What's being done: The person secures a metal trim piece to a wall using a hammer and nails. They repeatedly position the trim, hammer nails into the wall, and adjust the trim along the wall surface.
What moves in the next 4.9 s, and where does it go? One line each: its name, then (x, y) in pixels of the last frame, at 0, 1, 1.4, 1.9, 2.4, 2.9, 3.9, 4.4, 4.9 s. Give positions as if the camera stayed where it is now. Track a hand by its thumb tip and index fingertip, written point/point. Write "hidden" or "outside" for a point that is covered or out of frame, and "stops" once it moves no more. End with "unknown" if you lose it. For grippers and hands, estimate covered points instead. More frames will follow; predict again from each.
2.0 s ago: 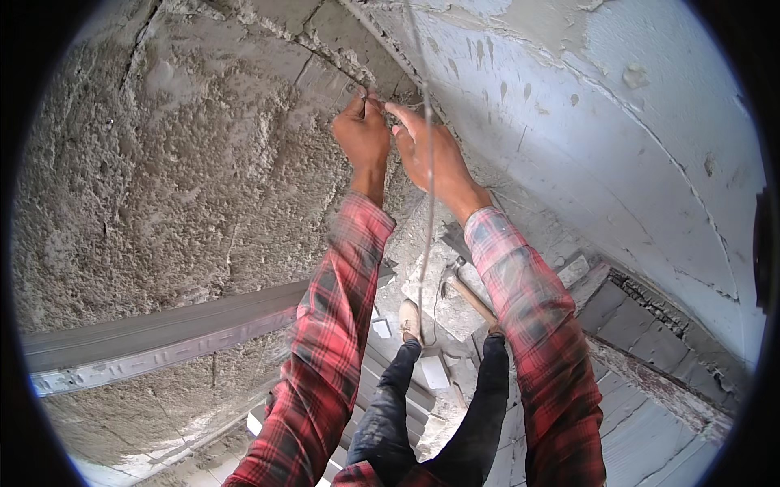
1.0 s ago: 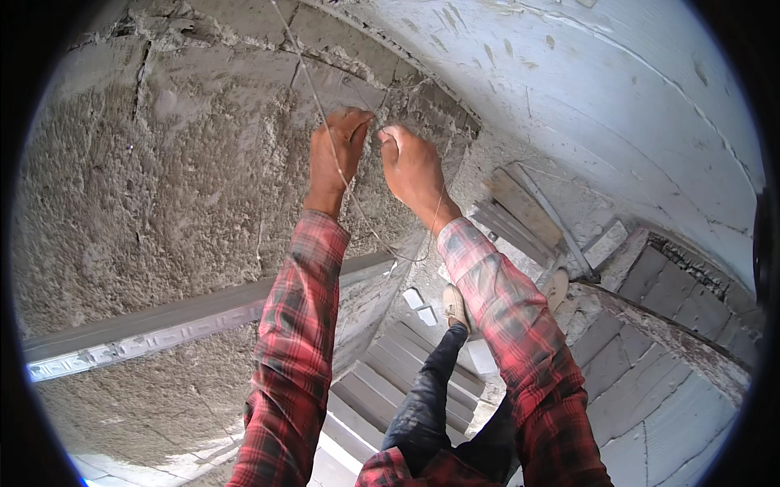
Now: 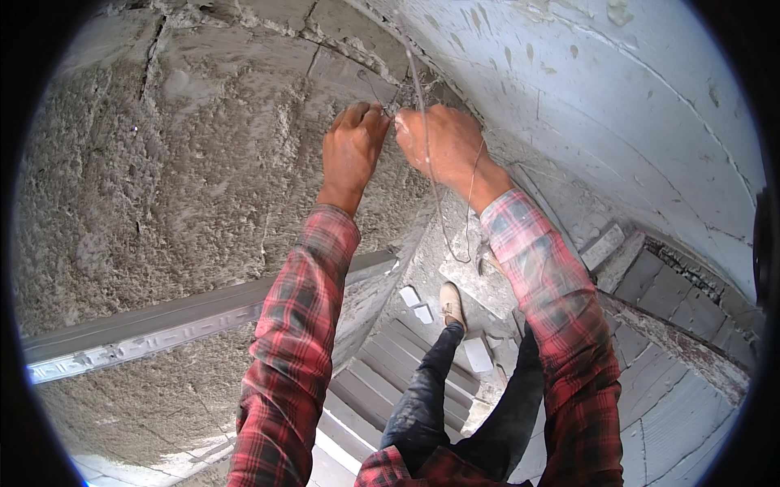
white string: (430, 170) (485, 123) (506, 132) (505, 136) (511, 124) (497, 102) (459, 116) (452, 111) (490, 103)
left hand: (387, 120)/(380, 111) (379, 124)/(372, 117) (370, 111)/(369, 102) (374, 113)/(374, 111) (381, 122)/(377, 120) (373, 123)/(374, 114) (369, 127)/(365, 119) (371, 126)/(370, 120) (378, 119)/(379, 113)
right hand: (403, 129)/(412, 130) (391, 91)/(392, 90) (399, 119)/(401, 117) (394, 126)/(399, 123) (401, 133)/(406, 133) (396, 98)/(403, 101) (384, 128)/(385, 132) (377, 147)/(381, 145) (388, 162)/(389, 154)

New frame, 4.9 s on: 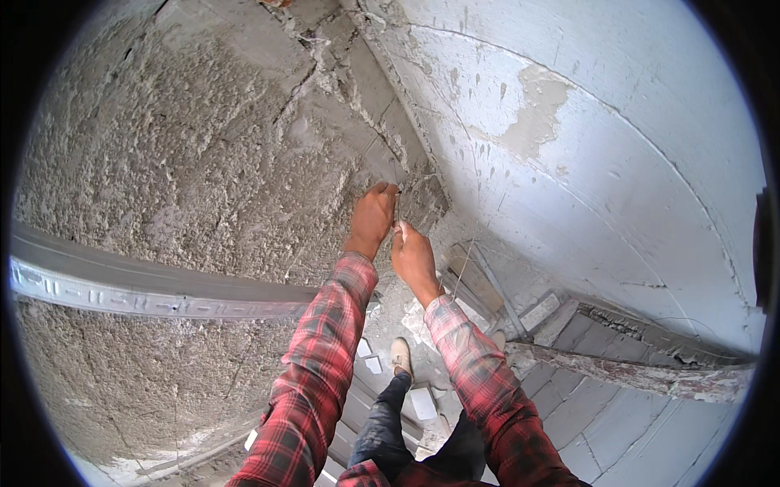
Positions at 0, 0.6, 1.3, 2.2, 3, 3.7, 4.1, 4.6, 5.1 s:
white string: (473, 201) (492, 126) (425, 167) stops
left hand: (393, 195)/(394, 191) (425, 186)/(422, 182) (440, 175)/(432, 171) (421, 182)/(414, 179) (393, 202)/(398, 186) (389, 200)/(395, 187) (379, 197)/(379, 189) stops
right hand: (398, 229)/(396, 223) (459, 237)/(455, 230) (565, 401)/(571, 387) (555, 409)/(556, 400) (555, 409)/(556, 402) (541, 399)/(541, 392) (501, 384)/(502, 378) (457, 328)/(467, 314) (451, 325)/(460, 311)

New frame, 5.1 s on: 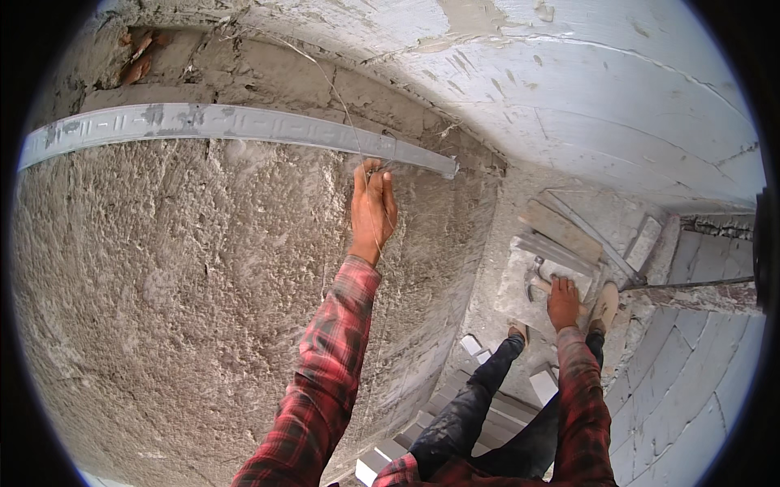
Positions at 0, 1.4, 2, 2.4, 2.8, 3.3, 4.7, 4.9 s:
claw hammer with pale wooden handle: (541, 286) (422, 177) (456, 164) (429, 173) (439, 171) (460, 170) (446, 177) (425, 188)
right hand: (550, 295)/(554, 274) (418, 196)/(438, 177) (445, 185)/(454, 178) (424, 191)/(439, 179) (428, 193)/(445, 180) (436, 187)/(449, 181) (434, 194)/(442, 191) (417, 204)/(431, 203)

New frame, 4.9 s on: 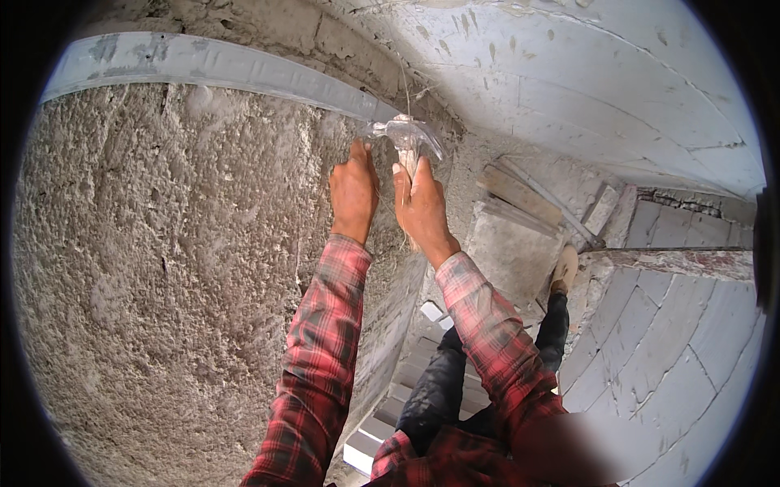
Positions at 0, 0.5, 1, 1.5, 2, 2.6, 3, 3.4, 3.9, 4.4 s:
claw hammer with pale wooden handle: (408, 150) (419, 150) (477, 162) (636, 341) (653, 292) (647, 323) (651, 344) (635, 323) (552, 315) (519, 257)
left hand: (369, 149)/(362, 147) (368, 149)/(361, 143) (368, 158)/(361, 147) (396, 315)/(394, 305) (456, 335)/(457, 327) (475, 330)/(474, 323) (486, 323)/(485, 313) (465, 353)/(463, 345) (476, 431)/(475, 423) outside
right hand: (398, 167)/(410, 166) (408, 163)/(417, 162) (455, 175)/(458, 172) (618, 332)/(619, 329) (637, 282)/(640, 275) (634, 312)/(640, 297) (632, 337)/(640, 323) (628, 313)/(638, 296) (582, 272)/(562, 270) (543, 254)/(537, 233)

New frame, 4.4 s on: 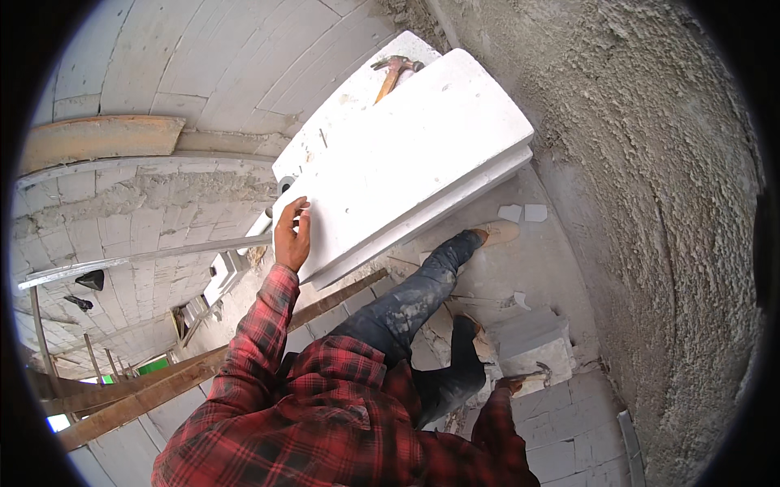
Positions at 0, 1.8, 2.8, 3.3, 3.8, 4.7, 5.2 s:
thin dark wire: hidden (462, 402) (547, 486) outside outside (579, 348) (604, 434)
left hand: (306, 211)/(306, 199) (455, 403)/(494, 379) (550, 344)/(556, 327) (529, 439)/(514, 427) (533, 314)/(489, 304) (380, 216)/(377, 226) (346, 214)/(346, 216)
right hand: (511, 372)/(523, 373) (485, 415)/(475, 401) outside unknown

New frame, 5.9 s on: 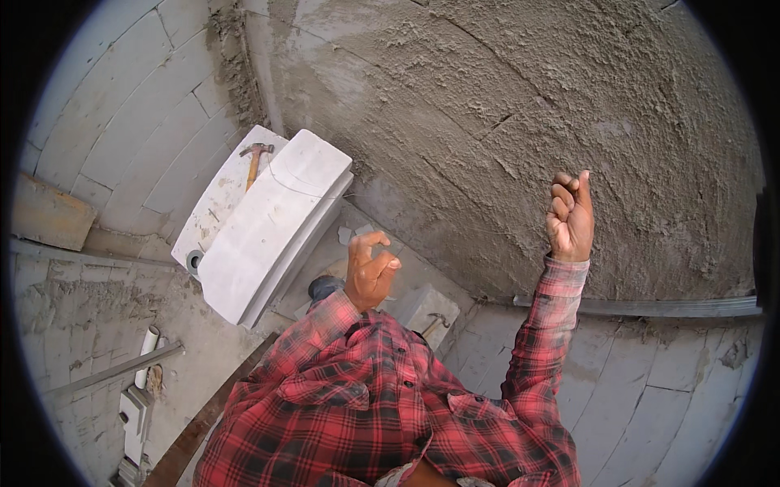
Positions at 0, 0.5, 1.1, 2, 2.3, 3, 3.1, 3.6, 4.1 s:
thin dark wire: (311, 192) (509, 249) (444, 230) (345, 177) (406, 169) (486, 151) (491, 156) (460, 181) (269, 218)
left hand: (399, 257)/(397, 261) (439, 298)/(431, 305) (347, 289)/(351, 306) (280, 269)/(289, 257) (317, 271)/(327, 274) (377, 254)/(390, 181) (416, 232)/(424, 169) (380, 168)/(387, 177) (201, 178)/(215, 185)
right hand: (587, 174)/(574, 186) (599, 198)/(592, 213) (599, 163)/(590, 163) (482, 37)/(478, 52) (540, 69)/(528, 55) (583, 140)/(576, 117) (589, 140)/(581, 117) (573, 187)/(570, 169) (339, 250)/(335, 242)

